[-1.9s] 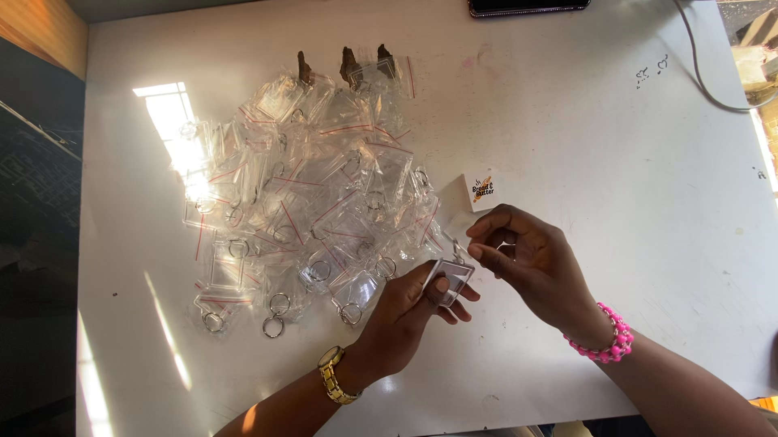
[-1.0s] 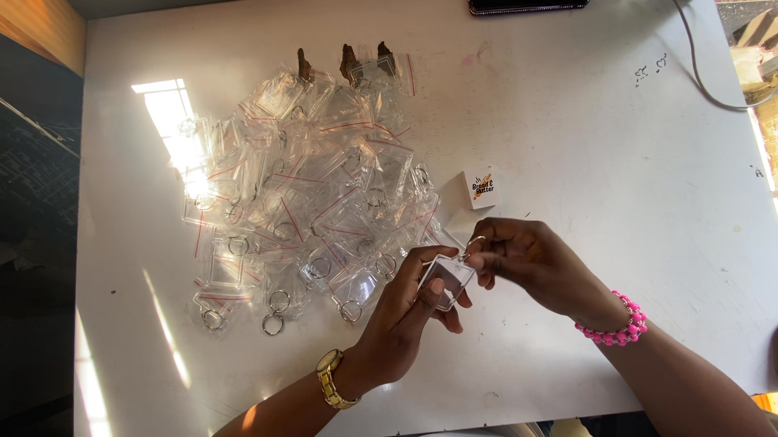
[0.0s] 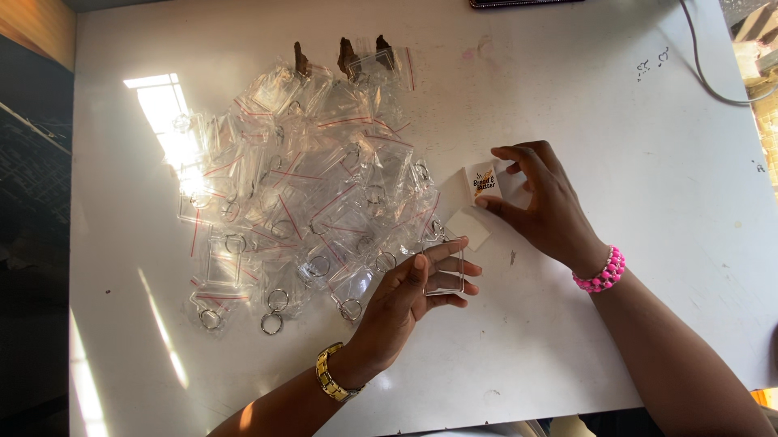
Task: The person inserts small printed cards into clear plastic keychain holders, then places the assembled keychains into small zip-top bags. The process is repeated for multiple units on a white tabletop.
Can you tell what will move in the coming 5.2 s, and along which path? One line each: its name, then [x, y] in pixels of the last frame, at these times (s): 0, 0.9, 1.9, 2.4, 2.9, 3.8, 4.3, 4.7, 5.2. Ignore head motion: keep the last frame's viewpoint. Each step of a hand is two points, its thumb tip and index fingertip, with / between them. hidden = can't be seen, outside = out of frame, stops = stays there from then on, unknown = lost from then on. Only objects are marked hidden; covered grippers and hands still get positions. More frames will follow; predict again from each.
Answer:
small printed card: [484, 182] [484, 181] [485, 184] [501, 165] [485, 231] [453, 273] [453, 275] [452, 267] [446, 267]
left hand: [421, 257]/[464, 243] [418, 251]/[461, 245] [413, 248]/[457, 242] [416, 248]/[459, 244] [416, 246]/[455, 235] [434, 260]/[471, 245] stops
right hand: [480, 203]/[493, 153] [487, 173]/[487, 157] [470, 209]/[475, 161] [489, 185]/[499, 142] [482, 221]/[481, 210] [458, 259]/[452, 259] [458, 262]/[451, 265] [444, 268]/[454, 239] [457, 254]/[456, 245]

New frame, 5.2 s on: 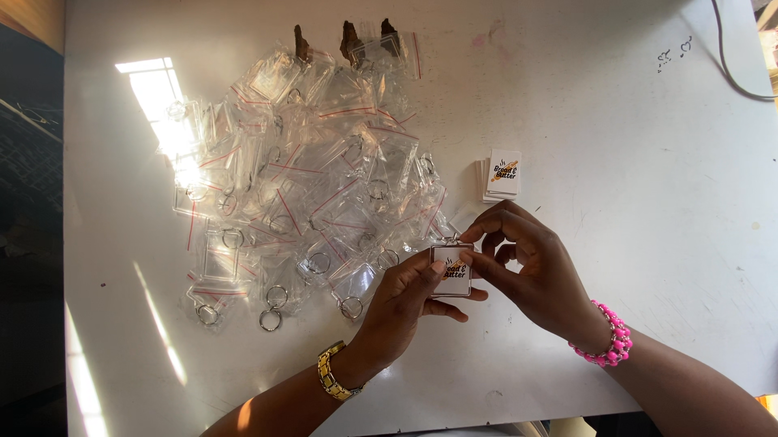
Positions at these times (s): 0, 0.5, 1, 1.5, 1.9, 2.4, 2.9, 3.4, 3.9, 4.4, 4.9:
small printed card: [452, 271] [448, 273] [438, 272] [437, 273] [440, 267] [458, 268] [448, 269] [438, 277] [441, 277] [452, 283] [459, 278]
left hand: [443, 260]/[471, 255] [439, 258]/[468, 253] [432, 255]/[458, 255] [432, 255]/[456, 256] [434, 263]/[448, 264] [461, 280]/[455, 280] [444, 270]/[432, 284] [444, 268]/[429, 283] [442, 270]/[429, 284] [453, 279]/[447, 292] [457, 284]/[450, 280]
right hand: [463, 255]/[463, 245] [463, 254]/[458, 251] [447, 278]/[444, 253] [440, 283]/[438, 270] [456, 264]/[457, 263] [469, 257]/[476, 261] [464, 273]/[462, 262] [454, 291]/[444, 266] [457, 282]/[451, 271] [460, 264]/[464, 277] [467, 256]/[469, 267]

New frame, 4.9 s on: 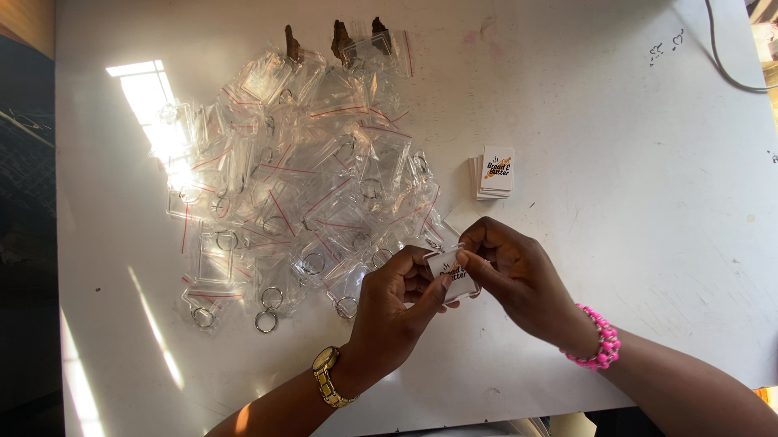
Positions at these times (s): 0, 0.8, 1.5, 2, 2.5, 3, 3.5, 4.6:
clear plastic keychain holder with ring: [452, 274] [448, 264] [444, 270] [439, 277] [437, 275] [432, 274] [435, 277] [422, 257]
small printed card: [452, 274] [448, 263] [444, 269] [439, 277] [437, 275] [432, 274] [435, 277] [423, 256]
left hand: [451, 281]/[444, 277] [448, 278]/[442, 279] [445, 270]/[431, 284] [428, 260]/[425, 287] [429, 263]/[431, 275] [422, 261]/[430, 276] [437, 268]/[442, 276] [419, 250]/[426, 245]
right hand: [460, 252]/[462, 263] [460, 279]/[460, 257] [451, 270]/[460, 265] [448, 278]/[458, 273] [445, 278]/[453, 271] [442, 280]/[442, 272] [440, 275]/[449, 278] [488, 220]/[498, 223]

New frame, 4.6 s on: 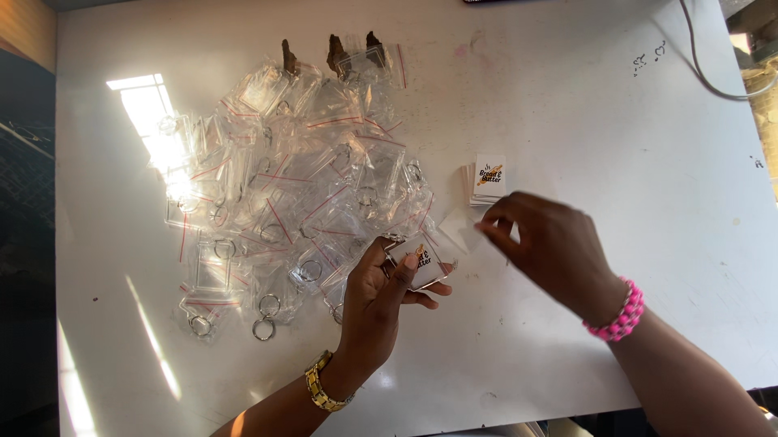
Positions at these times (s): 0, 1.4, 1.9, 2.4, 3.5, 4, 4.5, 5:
clear plastic keychain holder with ring: [417, 262] [426, 248] [432, 251] [430, 249] [451, 284] [466, 305] [449, 282] [465, 273]
small printed card: [418, 261] [426, 247] [432, 250] [431, 247] [451, 284] [468, 305] [450, 281] [465, 273]
clear plastic keychain cover: [462, 227] [447, 262] hidden hidden hidden hidden hidden hidden
left hand: [414, 255]/[421, 250] [412, 256]/[420, 267] [418, 260]/[430, 257] [449, 283]/[431, 258] [415, 282]/[434, 272] [431, 329]/[439, 327] [452, 325]/[454, 317] [452, 284]/[446, 283]
right hand: [482, 225]/[491, 228] [460, 261]/[453, 275] [443, 257]/[477, 284] [445, 258]/[459, 254] [480, 272]/[472, 283] [485, 305]/[489, 294] [466, 268]/[448, 268] [472, 240]/[445, 249]

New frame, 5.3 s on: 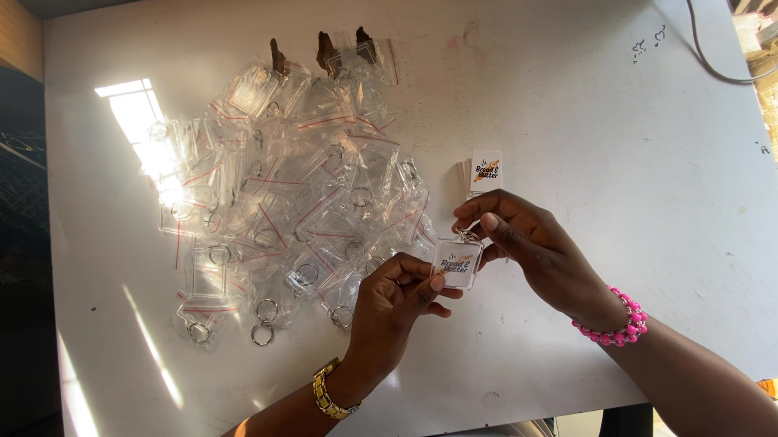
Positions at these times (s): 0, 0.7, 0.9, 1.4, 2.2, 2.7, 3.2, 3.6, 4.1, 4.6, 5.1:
clear plastic keychain holder with ring: [456, 263] [448, 250] [449, 249] [450, 264] [449, 262] [449, 279] [437, 264] [433, 256] [422, 263] [426, 267] [427, 254]
small printed card: [456, 263] [448, 250] [449, 249] [450, 263] [451, 260] [450, 277] [437, 263] [433, 255] [422, 262] [426, 265] [428, 253]
left hand: [440, 278]/[435, 276] [427, 270]/[433, 264] [426, 269]/[431, 259] [429, 287]/[432, 273] [428, 276]/[419, 267] [443, 283]/[439, 261] [422, 268]/[420, 253] [417, 266]/[429, 254] [407, 261]/[406, 265] stops
right hand: [487, 215]/[457, 218] [470, 233]/[455, 248] [471, 232]/[458, 247] [448, 308]/[428, 249] [472, 241]/[472, 222] [476, 222]/[449, 227] [449, 264]/[460, 247] [448, 265]/[449, 233] [434, 290]/[426, 265] [433, 300]/[433, 264] [450, 278]/[448, 261]

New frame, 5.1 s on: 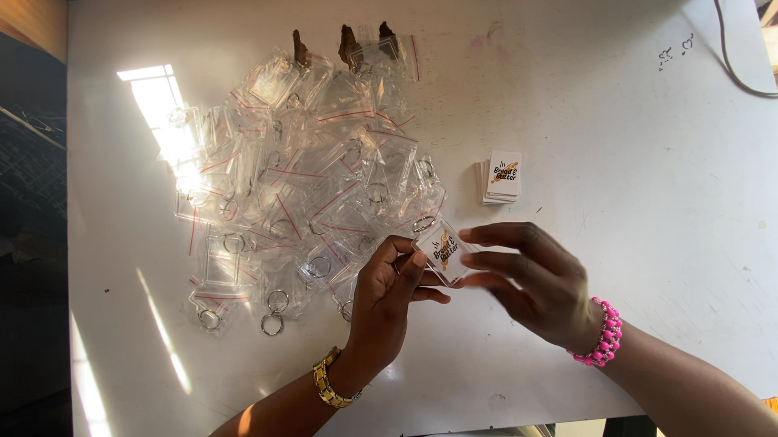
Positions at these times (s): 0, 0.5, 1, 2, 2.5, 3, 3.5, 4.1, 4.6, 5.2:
clear plastic keychain holder with ring: [442, 252] [453, 266] [453, 267] [450, 284] [449, 287] [461, 272] [456, 279] [454, 282] [443, 273] [422, 253]
small printed card: [444, 251] [453, 265] [453, 266] [450, 284] [449, 287] [461, 272] [458, 278] [454, 282] [443, 272] [423, 252]
clear plastic keychain cover: hidden hidden [496, 259] hidden hidden [494, 266] [496, 277] [497, 274] [505, 260] [462, 219]
left hand: [421, 255]/[423, 258] [429, 261]/[434, 271] [437, 266]/[439, 266] [439, 274]/[430, 283] [436, 273]/[431, 288] [447, 280]/[444, 277] [443, 274]/[438, 281] [438, 277]/[435, 287] [421, 267]/[419, 275] [412, 252]/[404, 256]
right hand: [467, 278]/[467, 260] [488, 265]/[483, 260] [451, 275]/[461, 259] [455, 265]/[457, 286] [456, 270]/[444, 284] [453, 276]/[468, 268] [449, 292]/[446, 282] [457, 275]/[484, 288] [469, 271]/[468, 240] [474, 247]/[480, 217]

